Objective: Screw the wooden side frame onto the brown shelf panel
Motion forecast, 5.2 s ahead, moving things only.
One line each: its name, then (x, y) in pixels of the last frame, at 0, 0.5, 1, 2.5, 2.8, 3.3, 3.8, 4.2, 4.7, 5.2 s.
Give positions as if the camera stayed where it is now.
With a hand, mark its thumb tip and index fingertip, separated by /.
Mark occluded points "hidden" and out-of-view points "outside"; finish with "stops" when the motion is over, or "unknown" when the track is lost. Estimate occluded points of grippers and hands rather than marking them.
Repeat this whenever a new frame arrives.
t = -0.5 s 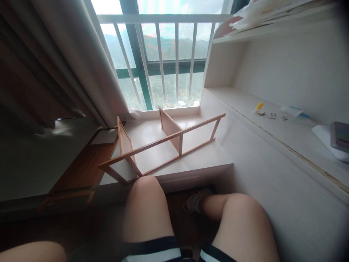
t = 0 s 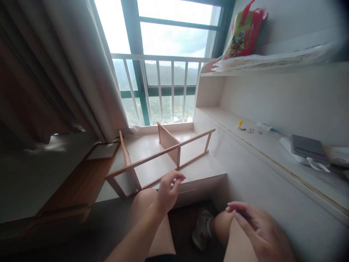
small metal screw: hidden hidden hidden hidden (251, 126) (192, 169) (186, 169) (183, 168) stops
left hand: (177, 180)/(181, 180) (176, 169)/(175, 168) (179, 169)/(178, 168) (178, 168)/(177, 167) (179, 169)/(177, 168) (171, 163)/(173, 162) (174, 162)/(176, 162) (176, 161)/(177, 162) (179, 167)/(178, 163) (178, 167)/(179, 164)

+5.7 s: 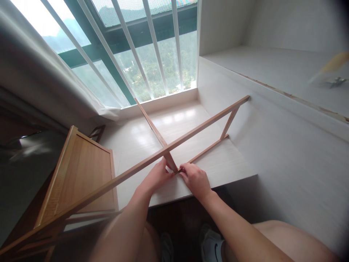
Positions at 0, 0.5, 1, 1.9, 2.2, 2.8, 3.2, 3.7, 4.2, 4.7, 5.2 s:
right hand: (182, 173)/(181, 170) (182, 173)/(183, 172) (182, 174)/(184, 174) (181, 174)/(183, 175) (183, 173)/(182, 167) (182, 174)/(178, 167) (182, 173)/(178, 167) (182, 173)/(179, 167) (182, 175)/(181, 166) (193, 170)/(184, 160) (195, 174)/(188, 166)

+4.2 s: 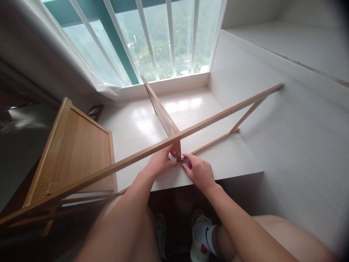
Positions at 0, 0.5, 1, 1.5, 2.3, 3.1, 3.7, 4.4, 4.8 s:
wooden side frame: (177, 143) (178, 137) (178, 138) (177, 138) (178, 152) (180, 159) (180, 163) stops
brown shelf panel: (163, 116) (163, 117) (162, 117) (162, 117) (164, 126) (169, 131) stops
metal hex key: hidden hidden (195, 164) (192, 169) (200, 186) (184, 205) (185, 203) stops
left hand: (176, 164)/(177, 157) (177, 165)/(177, 155) (177, 165)/(177, 154) (177, 166)/(176, 156) (174, 182)/(174, 168) (175, 193)/(176, 179) stops
right hand: (184, 165)/(183, 155) (197, 161)/(189, 150) (199, 165)/(193, 156) (192, 168)/(194, 169) (201, 183)/(199, 182) (190, 216)/(190, 218) (186, 211)/(188, 214) (184, 207)/(188, 208) (183, 207)/(187, 205)

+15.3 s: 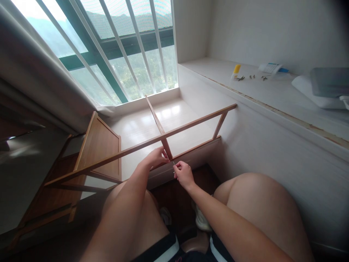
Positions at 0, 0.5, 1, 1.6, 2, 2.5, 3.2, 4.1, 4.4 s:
right hand: (174, 166)/(175, 170) (174, 166)/(175, 170) (174, 165)/(175, 168) (174, 165)/(174, 168) (174, 166)/(174, 168) (174, 167)/(174, 169) (177, 164)/(174, 169) (175, 167)/(174, 175) (173, 171)/(175, 179)

